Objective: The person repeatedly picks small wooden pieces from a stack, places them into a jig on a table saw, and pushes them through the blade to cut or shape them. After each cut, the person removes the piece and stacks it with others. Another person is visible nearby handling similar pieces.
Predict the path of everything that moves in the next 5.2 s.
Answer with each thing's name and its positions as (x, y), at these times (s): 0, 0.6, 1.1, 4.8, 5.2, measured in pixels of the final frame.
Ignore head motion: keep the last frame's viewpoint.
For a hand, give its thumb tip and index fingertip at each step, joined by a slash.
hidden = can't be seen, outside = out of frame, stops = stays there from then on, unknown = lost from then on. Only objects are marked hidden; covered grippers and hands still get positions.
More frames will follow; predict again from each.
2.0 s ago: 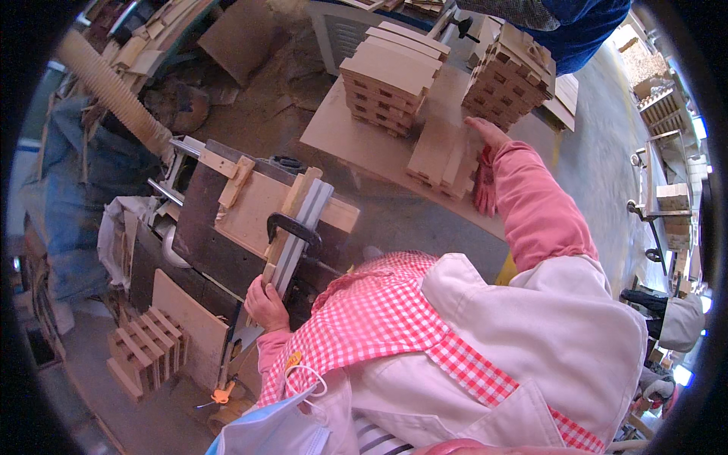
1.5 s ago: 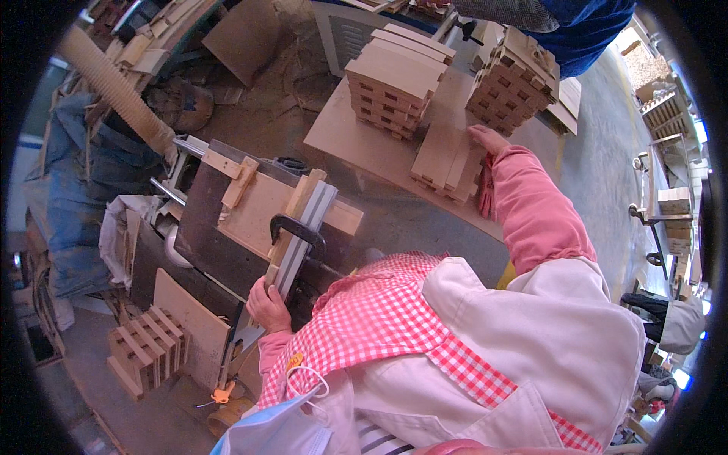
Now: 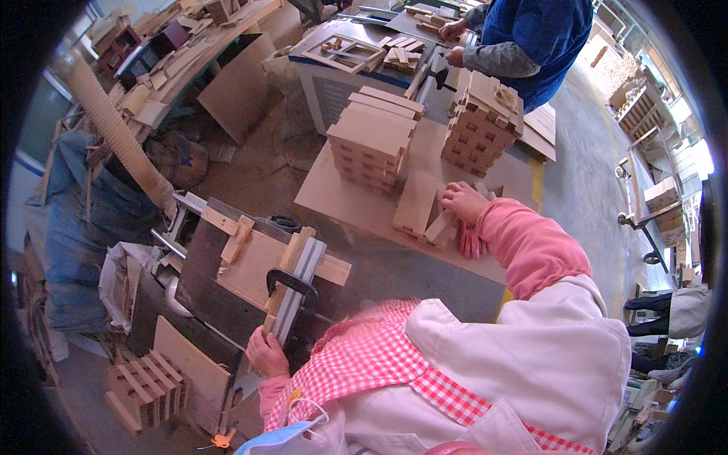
bundle of thin wooden strips: (445, 221) (445, 245) (388, 290) hidden hidden
left hand: (270, 334)/(260, 327) (271, 333)/(261, 327) (287, 326)/(282, 315) unknown
right hand: (453, 210)/(447, 204) (459, 244)/(457, 238) (405, 315)/(401, 300) (451, 230)/(440, 231) (448, 235)/(435, 235)

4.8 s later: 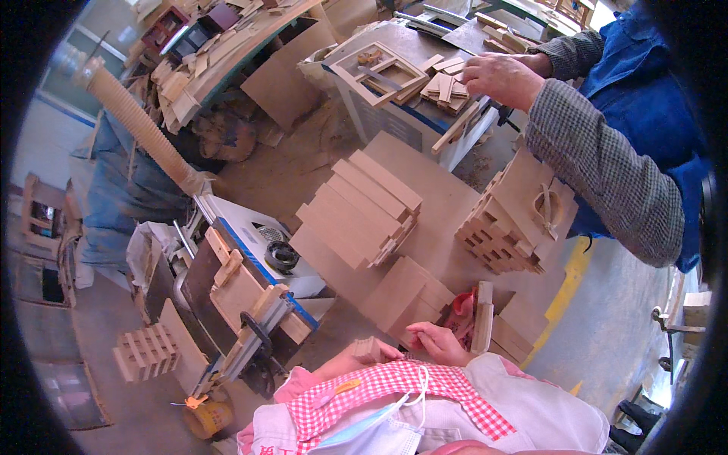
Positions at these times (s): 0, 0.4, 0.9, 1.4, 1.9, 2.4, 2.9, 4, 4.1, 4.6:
bundle of thin wooden strips: hidden hidden hidden (255, 396) (248, 401) (242, 394) (230, 403) (265, 347) (265, 346) (259, 331)
right hand: (419, 335)/(409, 329) (412, 340)/(401, 333) (378, 359)/(370, 347) (302, 398)/(300, 381) (271, 411)/(261, 388) (264, 407)/(255, 384) (246, 417)/(229, 396) (265, 360)/(264, 344) (266, 358)/(264, 343) (261, 346)/(258, 330)

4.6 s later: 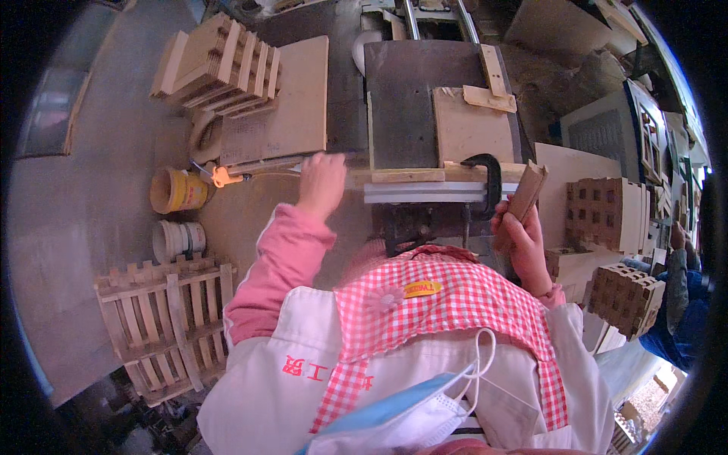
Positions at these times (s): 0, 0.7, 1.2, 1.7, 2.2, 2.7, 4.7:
bundle of thin wooden strips: (521, 202) (401, 137) (390, 147) (392, 141) (394, 143) (396, 142) (400, 131)
left hand: (342, 170)/(341, 164) (344, 163)/(338, 166) (413, 191)/(416, 173) (418, 194)/(417, 172) (420, 194)/(419, 173) (420, 194)/(419, 173) (356, 137)/(361, 143)
right hand: (508, 217)/(509, 196) (402, 155)/(407, 140) (402, 153)/(400, 142) (403, 137)/(401, 124) (408, 131)/(403, 121) (411, 124)/(402, 116) (512, 121)/(511, 109)

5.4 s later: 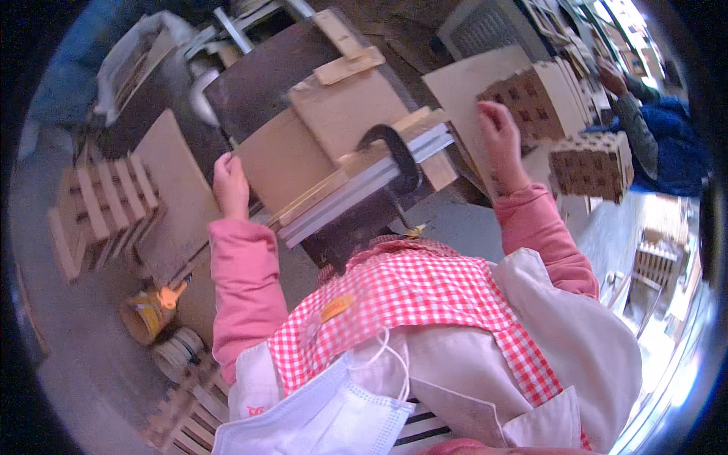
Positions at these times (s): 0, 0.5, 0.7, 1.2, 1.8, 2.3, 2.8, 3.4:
wooden push block with handle: hidden (563, 223) (563, 223) (550, 223) (549, 224) (459, 205) (350, 207) (264, 138)
left hand: (233, 158)/(230, 155) (233, 157)/(227, 154) (233, 156)/(227, 156) (235, 159)/(230, 158) (239, 162)/(237, 159) (245, 164)/(245, 161) (257, 164)/(253, 155) (259, 166)/(247, 155)
right hand: (481, 116)/(480, 105) (489, 222)/(489, 213) (551, 231)/(555, 227) (550, 225)/(556, 227) (549, 235)/(552, 215) (471, 211)/(435, 154) (370, 197)/(342, 160) (275, 140)/(263, 107)

